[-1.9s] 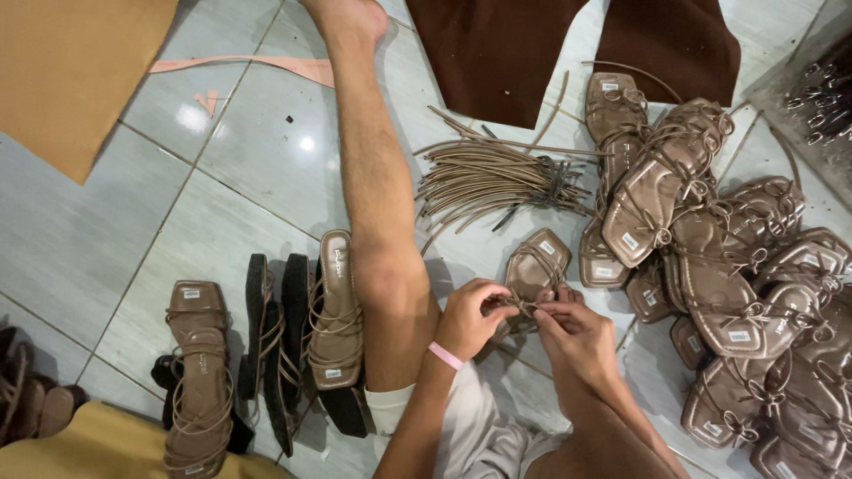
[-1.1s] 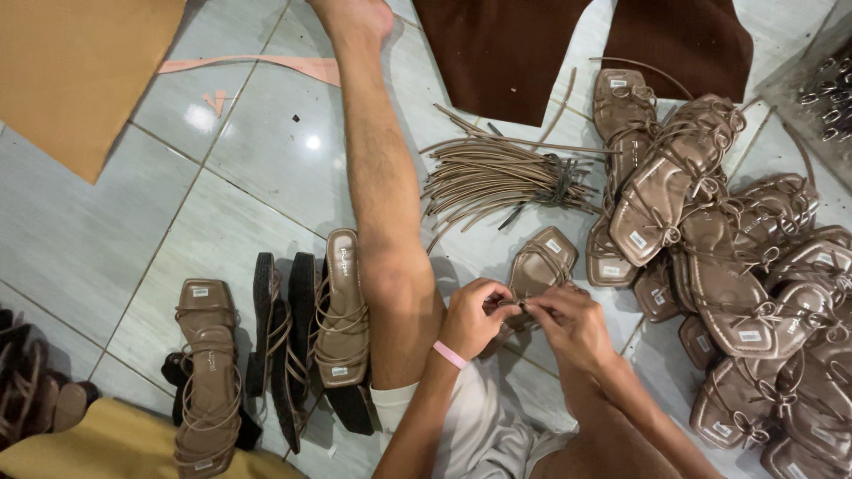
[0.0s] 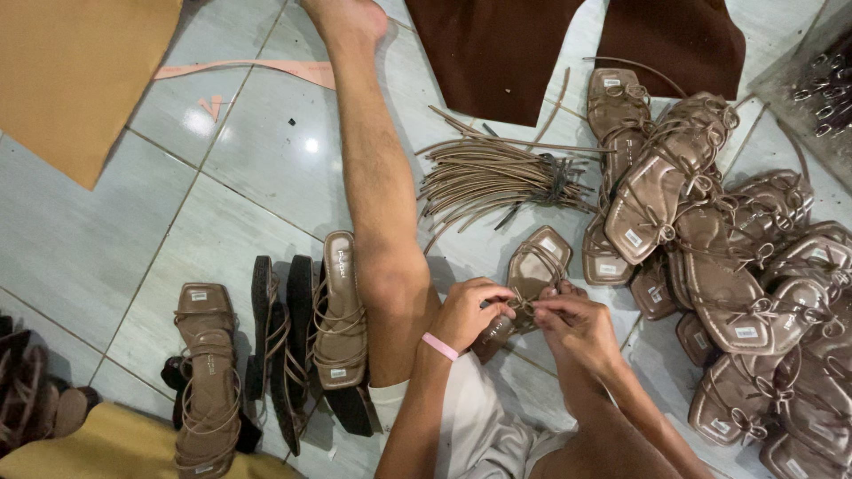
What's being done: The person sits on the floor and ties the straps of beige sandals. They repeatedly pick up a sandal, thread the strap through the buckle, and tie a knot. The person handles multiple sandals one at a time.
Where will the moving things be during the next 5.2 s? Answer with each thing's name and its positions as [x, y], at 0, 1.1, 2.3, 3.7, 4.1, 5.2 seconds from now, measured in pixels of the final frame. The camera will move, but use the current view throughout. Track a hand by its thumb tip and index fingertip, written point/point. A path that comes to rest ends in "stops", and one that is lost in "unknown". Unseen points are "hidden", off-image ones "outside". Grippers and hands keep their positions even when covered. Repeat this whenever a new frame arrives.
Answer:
left hand: [507, 307]/[511, 294] [509, 298]/[512, 289] [507, 282]/[506, 282] [500, 299]/[509, 258] [502, 298]/[521, 280] [507, 304]/[513, 266]
right hand: [543, 316]/[540, 304] [542, 298]/[540, 261] [543, 287]/[543, 276] [547, 297]/[543, 279] [552, 293]/[545, 280] [544, 295]/[542, 282]

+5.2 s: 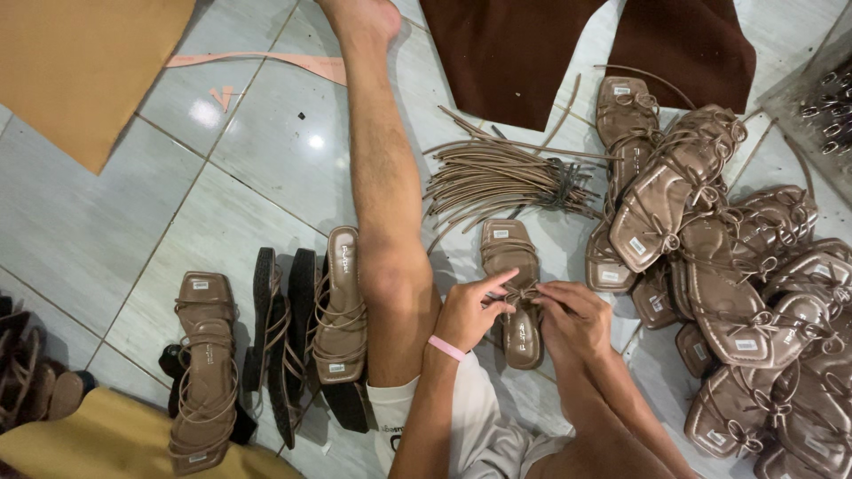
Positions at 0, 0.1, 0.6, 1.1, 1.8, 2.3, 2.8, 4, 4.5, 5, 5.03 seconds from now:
left hand: [507, 306]/[516, 268] [511, 312]/[516, 272] [518, 316]/[515, 294] [507, 303]/[500, 300] [528, 273]/[517, 273] [531, 273]/[521, 272] [494, 303]/[502, 271] [497, 304]/[494, 266] [520, 303]/[521, 282] [517, 307]/[513, 290] [515, 306]/[511, 287]
right hand: [544, 299]/[543, 286] [542, 300]/[543, 286] [537, 299]/[539, 287] [535, 299]/[535, 290] [535, 301]/[535, 291] [535, 295]/[536, 289] [540, 297]/[538, 291] [522, 312]/[521, 287] [533, 305]/[534, 290] [533, 307]/[528, 296] [537, 306]/[531, 288]

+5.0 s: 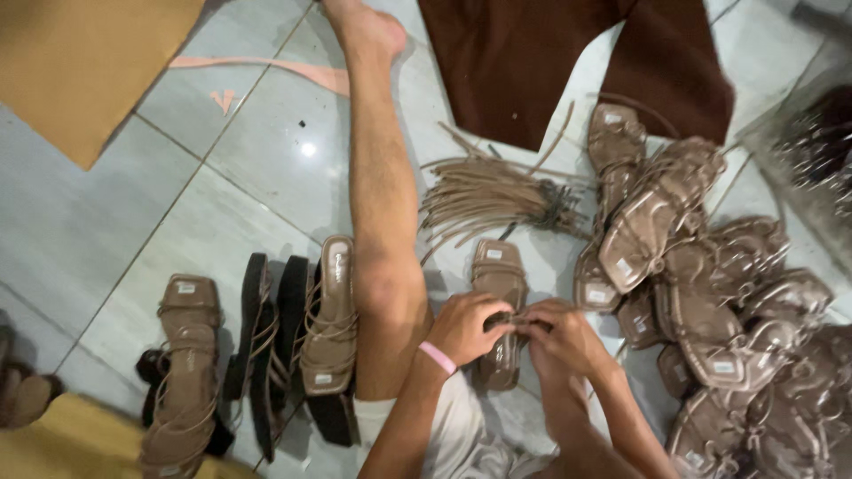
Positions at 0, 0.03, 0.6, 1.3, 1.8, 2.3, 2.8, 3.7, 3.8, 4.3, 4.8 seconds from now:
beige strappy sandal: [498, 314] [498, 314] [515, 318] [506, 354] stops
thin beige cord strap: hidden hidden hidden [549, 209] [506, 264] [517, 265] [542, 252] [512, 239] [508, 238] [521, 251] [528, 269]
left hand: [511, 329]/[507, 311] [509, 328]/[505, 309] [524, 336]/[522, 305] [499, 307]/[491, 292] [461, 273]/[468, 259] [488, 296]/[491, 284] [483, 316]/[482, 286] [496, 317]/[504, 308] [494, 317]/[506, 311] [514, 307]/[510, 298] [509, 308]/[509, 302]
right hand: [527, 329]/[522, 318] [531, 328]/[525, 310] [536, 202]/[538, 195] [539, 243]/[538, 233] [531, 263]/[525, 255] [539, 242]/[548, 218] [529, 272]/[528, 265] [506, 273]/[504, 274] [507, 275]/[504, 273] [514, 284]/[508, 282] [535, 285]/[515, 288]

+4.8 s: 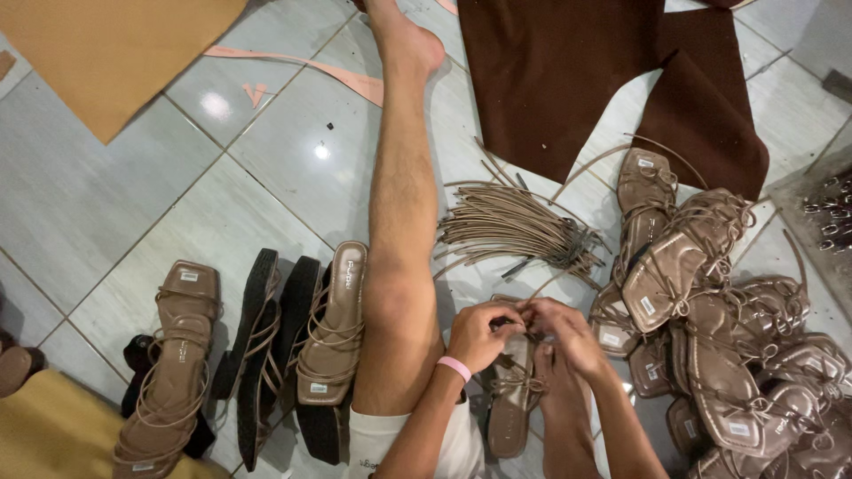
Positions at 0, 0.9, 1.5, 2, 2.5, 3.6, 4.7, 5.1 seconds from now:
beige strappy sandal: [511, 377] [513, 374] [515, 370] [512, 368] [517, 322] [522, 329] stops
thin beige cord strap: [539, 291] [543, 316] [541, 329] [546, 353] [528, 274] [502, 292] [503, 290] [514, 280]
left hand: [518, 328]/[519, 322] [523, 325]/[524, 321] [525, 333]/[540, 324] [524, 315]/[520, 313] [500, 265]/[497, 265] [504, 281]/[499, 281] stops
right hand: [544, 308]/[521, 309] [577, 292]/[531, 305] [556, 332]/[546, 319] [571, 405]/[554, 395] [573, 309]/[572, 297] [502, 331]/[492, 317] [505, 312]/[514, 289] [518, 287]/[519, 279]

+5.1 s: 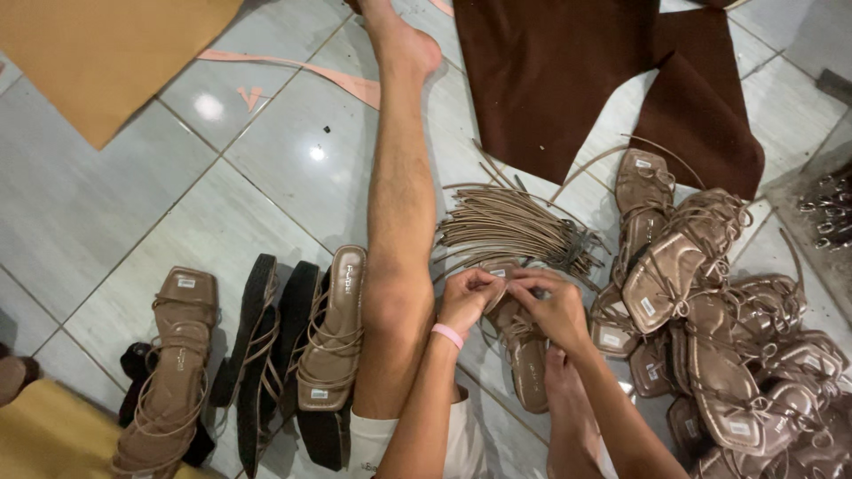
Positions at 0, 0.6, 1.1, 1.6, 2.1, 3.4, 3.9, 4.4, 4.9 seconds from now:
thin beige cord strap: [509, 282] [524, 291] [525, 283] [512, 286] [516, 292] [514, 289] [504, 287] [504, 291] [510, 290]
left hand: [499, 283]/[498, 284] [498, 281]/[499, 280] [498, 280]/[498, 280] [497, 279]/[498, 280] [501, 277]/[500, 278] [496, 283]/[495, 277] [488, 275]/[478, 256] [491, 281]/[492, 284] [498, 288]/[491, 272]
right hand: [512, 290]/[513, 281] [580, 305]/[573, 306] [600, 314]/[589, 299] [528, 287]/[524, 286] [545, 302]/[539, 303] [530, 303]/[529, 289] [499, 296]/[502, 280] [495, 295]/[498, 284] [511, 294]/[512, 278]

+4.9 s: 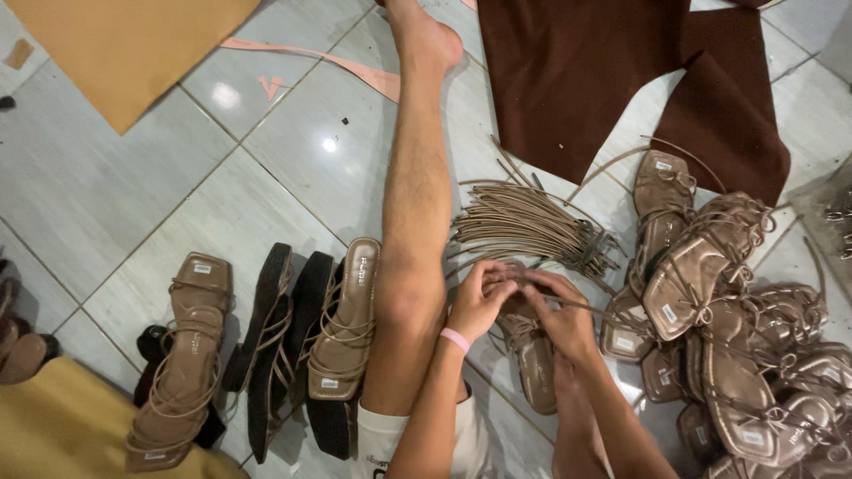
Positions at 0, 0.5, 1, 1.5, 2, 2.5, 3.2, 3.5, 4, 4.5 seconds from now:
thin beige cord strap: [524, 286] [528, 291] [526, 293] [526, 297] [530, 290] [522, 290] [512, 289] [496, 298] [492, 306] [509, 298]
left hand: [512, 284]/[506, 268] [519, 293]/[518, 280] [517, 292]/[516, 285] [515, 297]/[506, 274] [505, 289]/[503, 277] [506, 281]/[486, 277] [496, 295]/[495, 282] [486, 303]/[486, 287] [472, 331]/[470, 319] [474, 325]/[483, 319]
right hand: [525, 290]/[527, 275] [536, 292]/[540, 289] [535, 300]/[539, 298] [546, 301]/[542, 298] [575, 276]/[569, 267] [553, 298]/[547, 288] [529, 291]/[534, 262] [507, 314]/[506, 279] [519, 302]/[513, 285] [533, 302]/[523, 288]

